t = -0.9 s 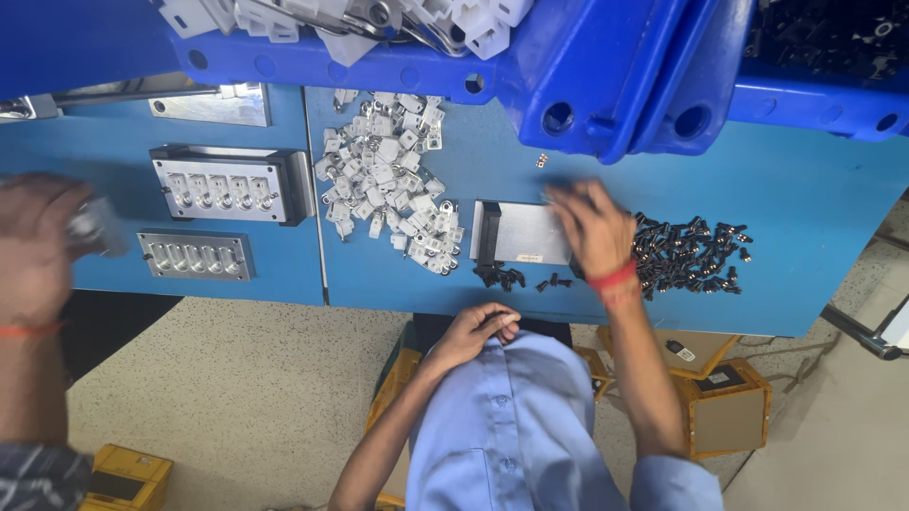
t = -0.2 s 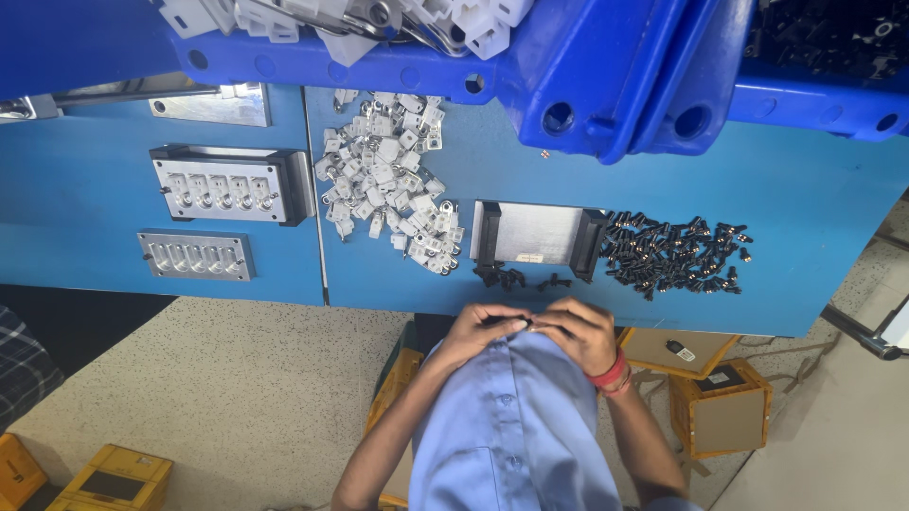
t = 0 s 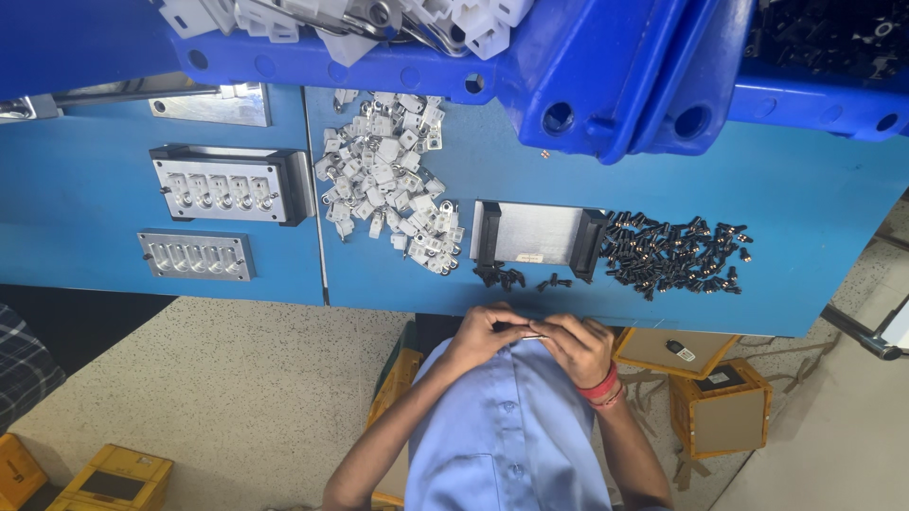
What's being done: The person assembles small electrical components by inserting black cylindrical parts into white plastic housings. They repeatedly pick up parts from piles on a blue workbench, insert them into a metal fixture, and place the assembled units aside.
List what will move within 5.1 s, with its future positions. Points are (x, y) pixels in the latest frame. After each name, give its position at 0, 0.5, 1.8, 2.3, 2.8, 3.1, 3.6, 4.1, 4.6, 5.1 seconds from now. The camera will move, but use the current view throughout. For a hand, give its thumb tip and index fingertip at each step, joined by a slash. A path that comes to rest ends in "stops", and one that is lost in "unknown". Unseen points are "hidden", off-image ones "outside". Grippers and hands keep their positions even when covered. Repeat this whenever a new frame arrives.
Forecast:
bunch of slim black parts: hidden (574, 305) (549, 353) (560, 357) (578, 335) (628, 295) (684, 172) (562, 345) (588, 333) (628, 255)
bunch of black cylindrical parts: (501, 326) (508, 317) (508, 324) (511, 328) (525, 328) (511, 322) (509, 304) (517, 325) (522, 331) (488, 328)
left hand: (526, 334)/(530, 322) (517, 311)/(525, 300) (530, 327)/(539, 323) (538, 334)/(538, 326) (544, 333)/(543, 313) (527, 320)/(532, 315) (526, 304)/(536, 294) (543, 330)/(549, 326) (543, 336)/(546, 335) (505, 327)/(518, 323)
right hand: (537, 335)/(538, 324) (551, 301)/(570, 276) (541, 341)/(546, 332) (541, 347)/(554, 338) (554, 329)/(560, 313) (606, 276)/(621, 268) (656, 152)/(672, 154) (552, 337)/(555, 325) (563, 327)/(568, 319) (603, 261)/(623, 234)

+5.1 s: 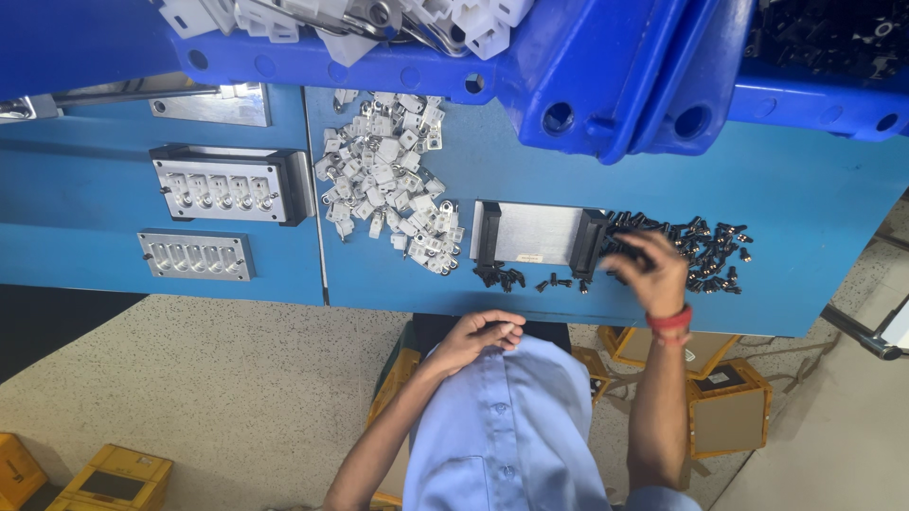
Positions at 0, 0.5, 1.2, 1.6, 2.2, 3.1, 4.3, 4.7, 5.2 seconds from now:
bunch of slim black parts: (631, 254) (683, 188) (566, 368) (603, 295) (678, 157) (640, 294) (616, 305) (679, 165) (593, 324)
bunch of black cylindrical parts: (490, 328) (492, 318) (524, 339) (521, 321) (485, 310) (491, 331) (517, 316) (491, 297) (505, 316)
left hand: (507, 327)/(520, 323) (510, 327)/(515, 312) (544, 360)/(549, 334) (534, 315)/(547, 310) (506, 311)/(514, 303) (511, 336)/(520, 326) (527, 313)/(538, 298) (513, 293)/(521, 282) (526, 325)/(532, 308)
right hand: (606, 261)/(626, 233) (663, 174)/(671, 176) (544, 366)/(553, 349) (581, 296)/(598, 278) (643, 130)/(669, 131) (613, 278)/(617, 273) (597, 292)/(611, 278) (647, 148)/(661, 137) (575, 314)/(577, 315)

